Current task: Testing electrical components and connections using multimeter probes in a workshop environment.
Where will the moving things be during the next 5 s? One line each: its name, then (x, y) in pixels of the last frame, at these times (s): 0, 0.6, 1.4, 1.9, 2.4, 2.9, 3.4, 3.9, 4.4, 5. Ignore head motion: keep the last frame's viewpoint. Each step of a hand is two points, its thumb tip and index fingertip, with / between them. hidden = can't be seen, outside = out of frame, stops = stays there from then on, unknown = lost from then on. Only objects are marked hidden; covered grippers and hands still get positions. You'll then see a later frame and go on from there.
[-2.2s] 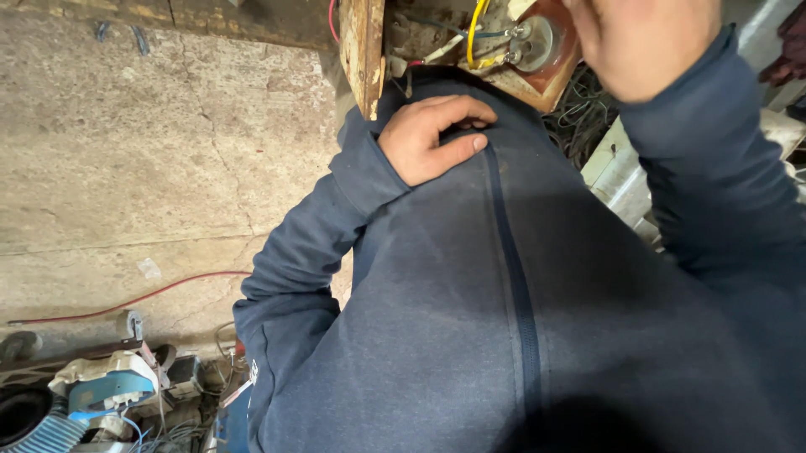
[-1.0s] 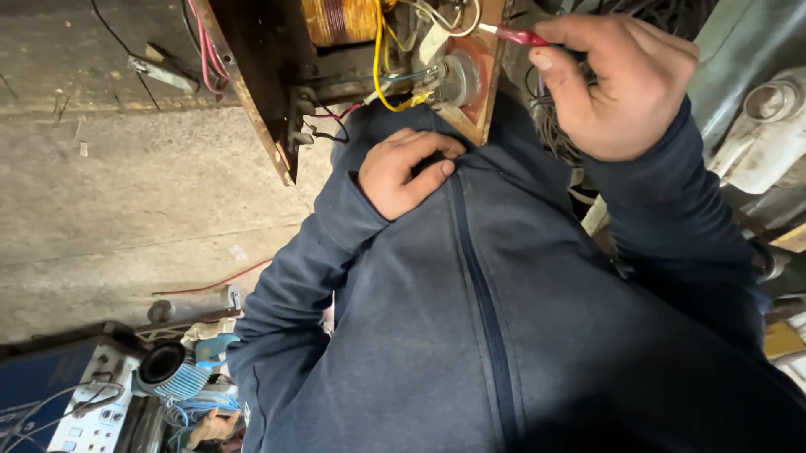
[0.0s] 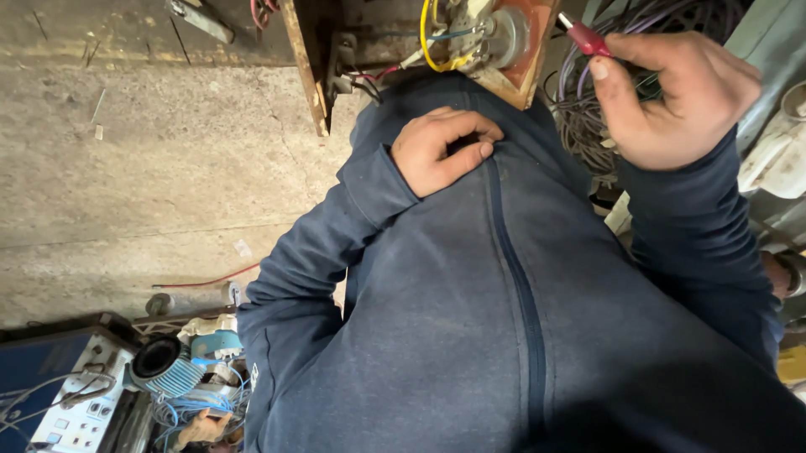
red alligator clip test probe: (586, 39) (578, 44) (568, 48) (506, 94) (495, 74) (528, 18) (520, 26) (510, 22) (517, 31) (524, 22)
right hand: (611, 72)/(624, 50) (604, 76)/(616, 57) (592, 76)/(607, 55) (519, 108)/(531, 105) (502, 102)/(514, 113) (560, 41)/(549, 28) (553, 47)/(550, 42) (545, 39)/(544, 36) (548, 48)/(543, 41) (550, 43)/(546, 41)

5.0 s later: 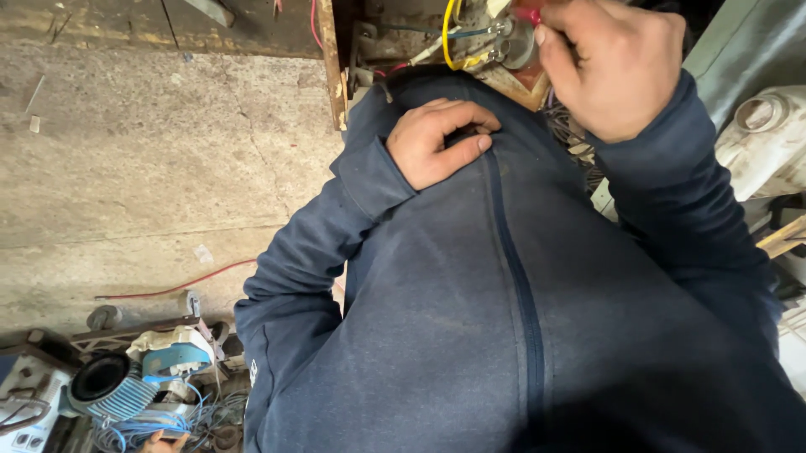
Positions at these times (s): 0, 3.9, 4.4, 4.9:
left hand: (485, 144)/(492, 125) (489, 141)/(495, 123) (495, 141)/(503, 125) (391, 182)/(373, 178)

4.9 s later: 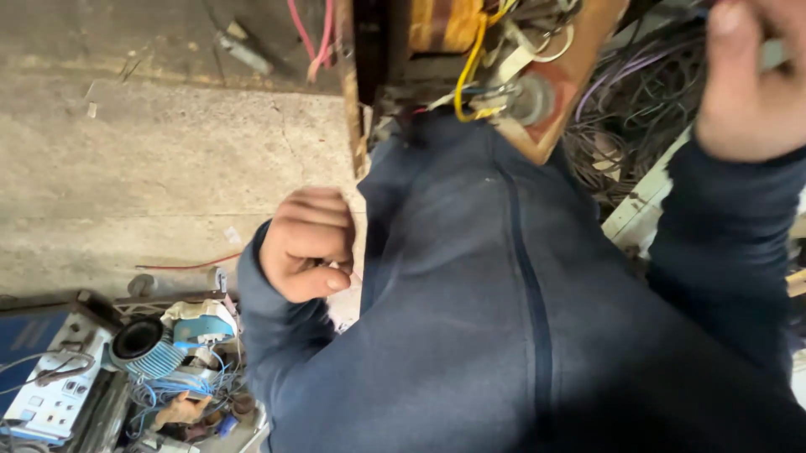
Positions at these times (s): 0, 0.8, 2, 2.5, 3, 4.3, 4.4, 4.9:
red alligator clip test probe: hidden (644, 2) (642, 61) (544, 149) (528, 165) (500, 204) (495, 206) (490, 207)
left hand: (351, 283)/(336, 272) (392, 299)/(388, 297) (353, 273)/(352, 263) (341, 266)/(340, 253) unknown
right hand: (742, 61)/(757, 30) (634, 11)/(647, 4) (640, 76)/(665, 68) (555, 160)/(573, 151) (539, 174)/(554, 163) (510, 217)/(517, 203) (508, 220)/(513, 206) (500, 219)/(504, 207)

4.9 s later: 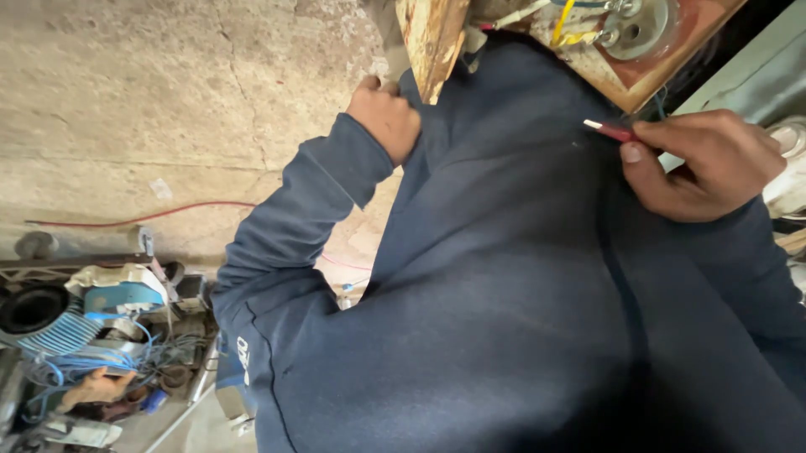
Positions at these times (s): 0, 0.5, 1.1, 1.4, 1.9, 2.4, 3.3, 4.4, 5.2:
red alligator clip test probe: (616, 132) (609, 141) (607, 135) (617, 136) (612, 133) (623, 136) (628, 134) (635, 127) (625, 128)
left hand: (402, 137)/(392, 136) (523, 131)/(559, 66) (548, 44)/(573, 3) (539, 36)/(548, 18) (555, 25)/(556, 22) (552, 26)/(554, 29) (552, 43)/outside (539, 48)/(549, 6) (553, 67)/(554, 4)
right hand: (628, 150)/(644, 131) (621, 154)/(637, 139) (617, 144)/(638, 128) (630, 144)/(653, 129) (624, 141)/(646, 127) (635, 143)/(658, 127) (639, 143)/(661, 127) (641, 139)/(668, 127) (636, 135)/(661, 122)

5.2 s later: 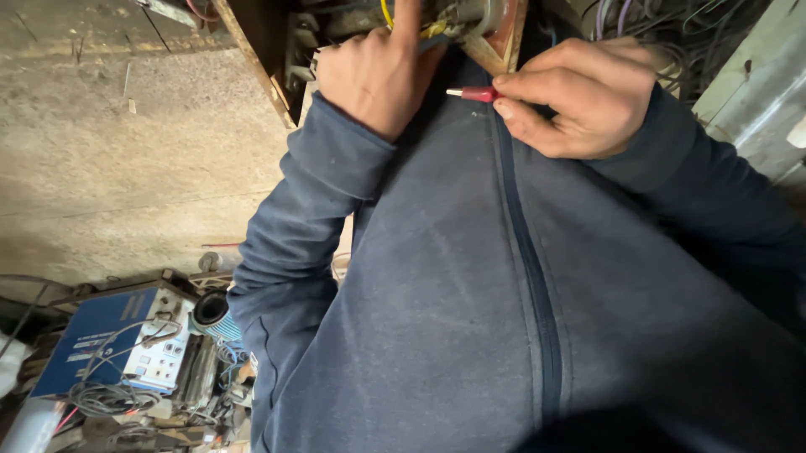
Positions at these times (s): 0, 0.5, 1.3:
left hand: (442, 48)/outside (442, 46)/(414, 6) (413, 77)/(386, 1)

